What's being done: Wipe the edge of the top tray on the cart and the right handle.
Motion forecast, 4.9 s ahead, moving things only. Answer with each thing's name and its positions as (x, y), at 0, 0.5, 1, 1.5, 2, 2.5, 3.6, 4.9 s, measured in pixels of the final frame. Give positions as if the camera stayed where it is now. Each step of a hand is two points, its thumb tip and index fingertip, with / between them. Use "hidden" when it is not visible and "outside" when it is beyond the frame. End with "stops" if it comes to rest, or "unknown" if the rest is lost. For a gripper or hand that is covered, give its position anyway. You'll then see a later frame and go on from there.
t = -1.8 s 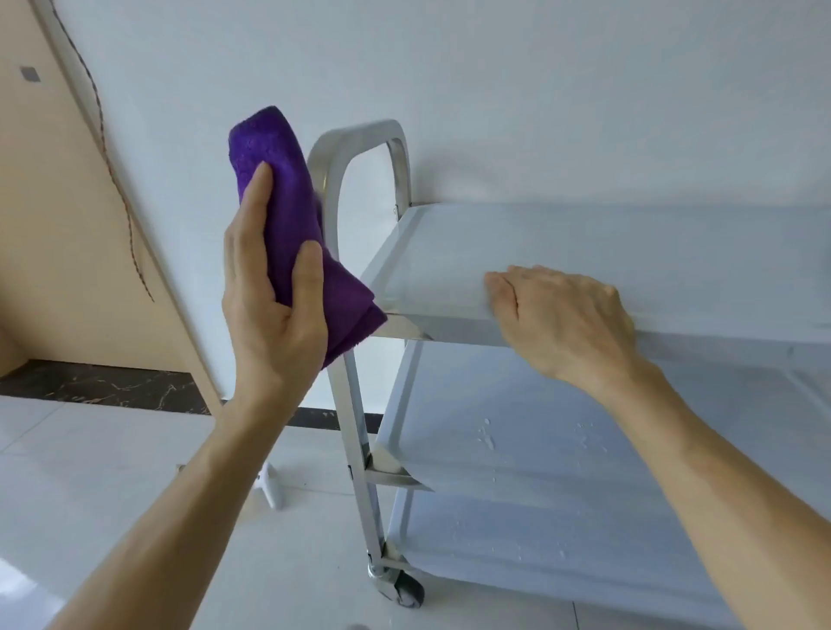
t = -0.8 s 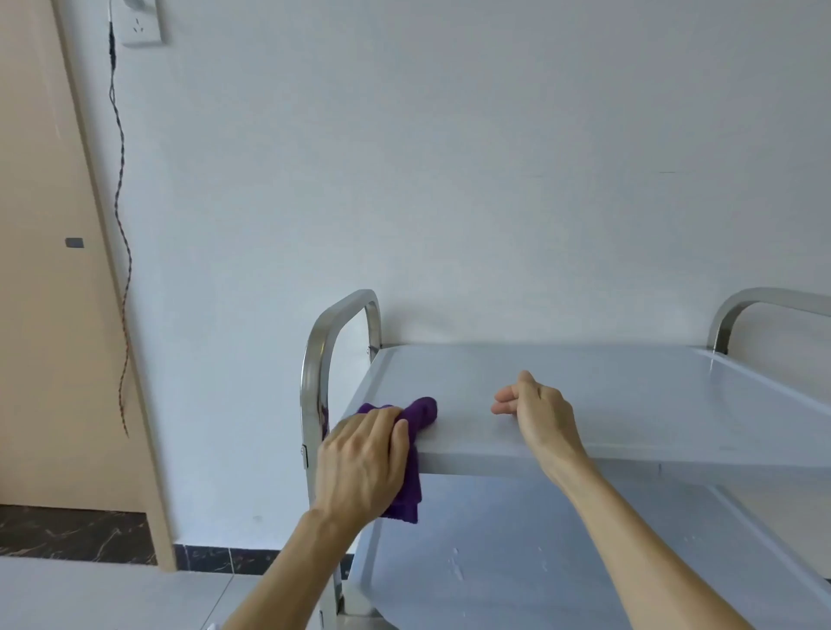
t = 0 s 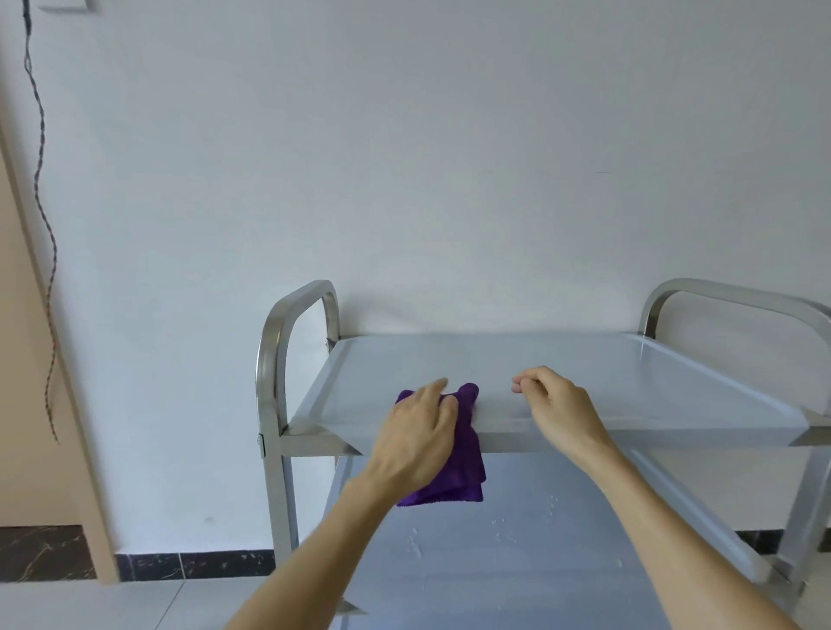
purple cleaning cloth: (444, 448) (423, 440) (547, 444) (466, 460) (580, 455) (695, 447) (690, 439) outside
left hand: (442, 396)/(450, 405) (358, 396)/(369, 398) (354, 406)/(366, 402) (328, 409)/(344, 403) (405, 396)/(413, 394) (502, 403)/(500, 416) (507, 404)/(504, 421) (738, 405)/(715, 408)
right hand: (528, 381)/(512, 385) (412, 401)/(420, 422) (548, 396)/(548, 422) (458, 414)/(467, 436) (584, 408)/(583, 437) (703, 405)/(682, 411) (675, 411)/(674, 419) outside

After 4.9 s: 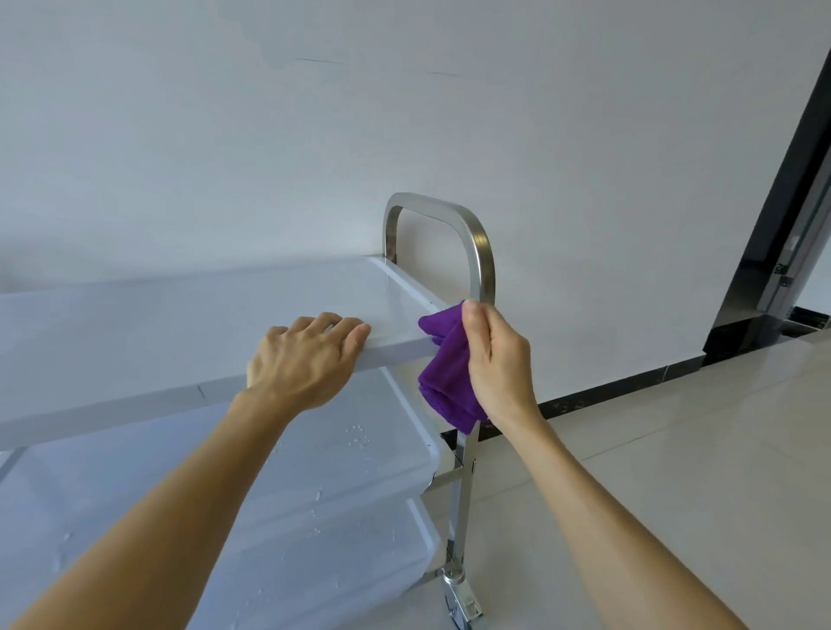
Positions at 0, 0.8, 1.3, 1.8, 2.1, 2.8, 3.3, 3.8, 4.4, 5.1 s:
purple cleaning cloth: (454, 364) (461, 361) (454, 398) (450, 453) (448, 457) (444, 464) (448, 472) (442, 561) (437, 539) (432, 461)
left hand: (358, 326)/(361, 330) (348, 324)/(352, 325) (346, 324)/(347, 326) (337, 333)/(332, 346) (348, 383)/(362, 373) (364, 515)/(367, 504) (367, 501)/(367, 498) (369, 501)/(368, 497) (366, 493)/(366, 494) (346, 499)/(348, 484)
right hand: (472, 304)/(455, 334) (480, 309)/(475, 299) (472, 349)/(466, 345) (443, 421)/(465, 406) (444, 423)/(466, 409) (449, 433)/(456, 433) (458, 440)/(460, 433) (434, 534)/(450, 525) (434, 508)/(454, 496) (424, 414)/(426, 408)

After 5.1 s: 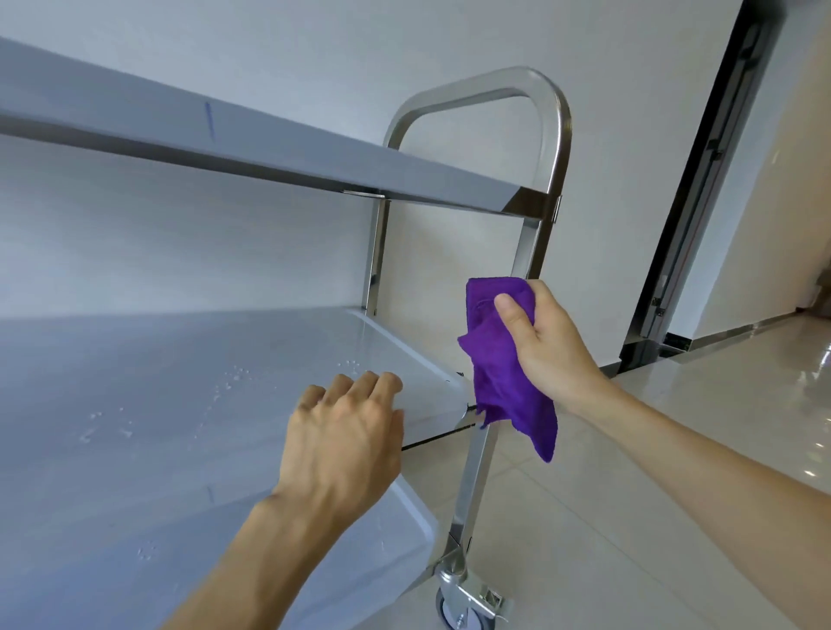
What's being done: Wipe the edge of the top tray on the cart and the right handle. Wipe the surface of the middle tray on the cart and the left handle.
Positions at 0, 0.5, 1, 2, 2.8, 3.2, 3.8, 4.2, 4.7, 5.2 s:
purple cleaning cloth: (506, 357) (430, 396) (386, 416) (368, 458) (152, 478) (197, 468) outside outside outside outside
left hand: (388, 415)/(386, 398) (253, 407)/(253, 417) (243, 405)/(240, 426) (378, 393)/(364, 383) (203, 513)/(211, 449) (273, 488)/(243, 451) outside (91, 547)/(75, 480) outside outside
right hand: (502, 291)/(496, 292) (431, 383)/(413, 376) (372, 396)/(355, 391) (429, 334)/(416, 338) (315, 389)/(335, 414) (294, 377)/(317, 404) (277, 394)/(300, 418) (184, 467)/(182, 455) (98, 475)/(116, 460) outside

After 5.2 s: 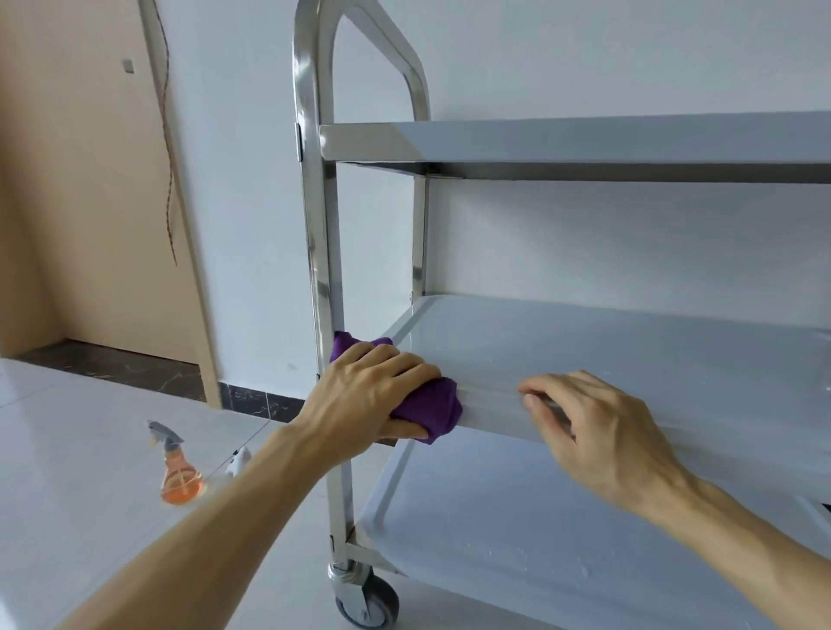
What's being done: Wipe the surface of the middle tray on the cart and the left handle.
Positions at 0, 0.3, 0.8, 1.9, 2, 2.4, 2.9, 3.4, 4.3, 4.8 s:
purple cleaning cloth: (400, 386) (394, 325) (191, 151) (346, 212) (345, 261) (344, 401) (353, 538) (354, 476) (381, 469) (436, 310)
left hand: (441, 426)/(442, 376) (413, 321)/(402, 306) (133, 84)/(196, 127) (355, 204)/(312, 165) (356, 257)/(312, 220) (363, 400)/(344, 360) (376, 535)/(352, 512) (382, 466)/(349, 452) (431, 441)/(427, 433) (449, 263)/(419, 251)
right hand: (532, 401)/(530, 402) (475, 405)/(473, 375) (440, 444)/(435, 399) (459, 438)/(447, 399) (459, 434)/(448, 398) (452, 432)/(446, 398) (453, 423)/(446, 391) (450, 418)/(445, 386) (495, 348)/(485, 336) (493, 331)/(499, 305)

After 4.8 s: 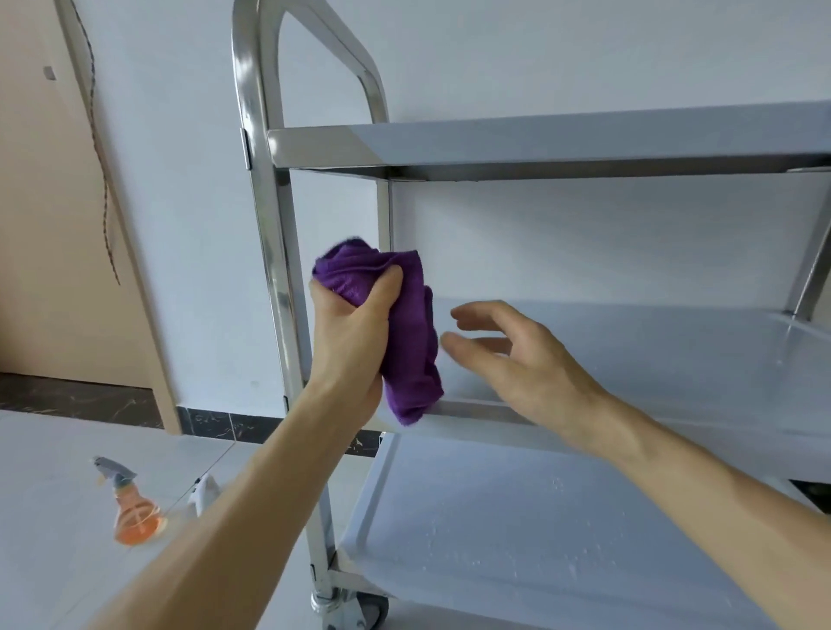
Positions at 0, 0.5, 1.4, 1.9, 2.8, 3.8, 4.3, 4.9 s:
purple cleaning cloth: (387, 318) (407, 382) (384, 356) (447, 360) (432, 314) (572, 372) (607, 373) (640, 403)
left hand: (396, 269)/(366, 258) (438, 339)/(429, 321) (424, 345)/(411, 340) (447, 346)/(450, 329) (446, 300)/(425, 300) (595, 375)/(594, 353) (658, 369)/(631, 358) (528, 355)/(545, 337)
right hand: (444, 337)/(451, 309) (593, 346)/(591, 352) (609, 363)/(591, 373) (675, 369)/(652, 367) (679, 370)/(665, 380) (684, 369)/(655, 358) (695, 372)/(667, 358) (602, 345)/(581, 345)

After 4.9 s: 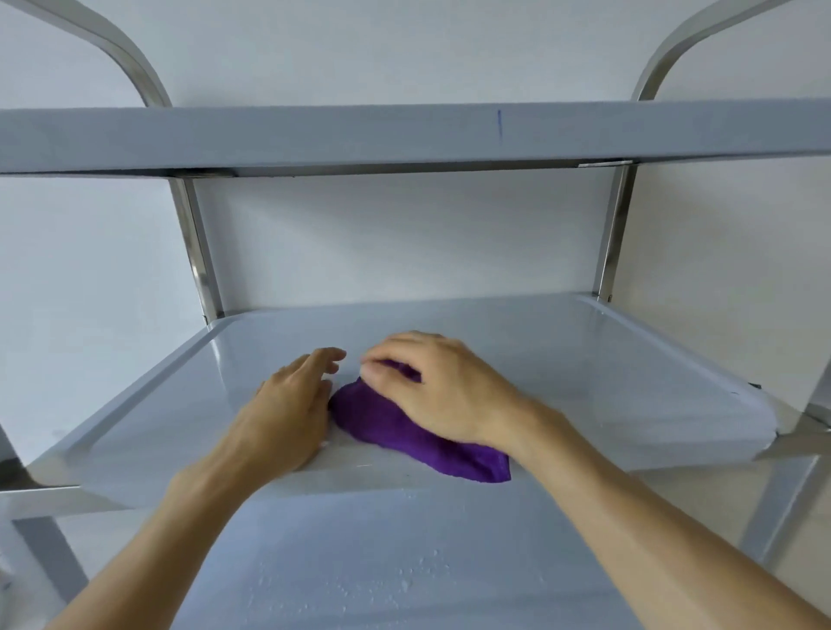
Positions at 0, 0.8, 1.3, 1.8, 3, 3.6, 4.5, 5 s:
purple cleaning cloth: (413, 423) (486, 438) (699, 385) (494, 397) (468, 311) (608, 316) (658, 454) (682, 572)
left hand: (318, 379)/(344, 354) (338, 378)/(354, 380) (382, 376)/(397, 368) (382, 377)/(388, 374) (409, 383)/(410, 393) (421, 353)/(460, 343) (466, 397)/(497, 401) (485, 589)/(502, 606)
right hand: (367, 368)/(359, 366) (416, 423)/(405, 389) (635, 350)/(629, 343) (445, 387)/(432, 354) (433, 308)/(431, 297) (579, 298)/(581, 291) (637, 446)/(630, 404) (643, 549)/(628, 515)

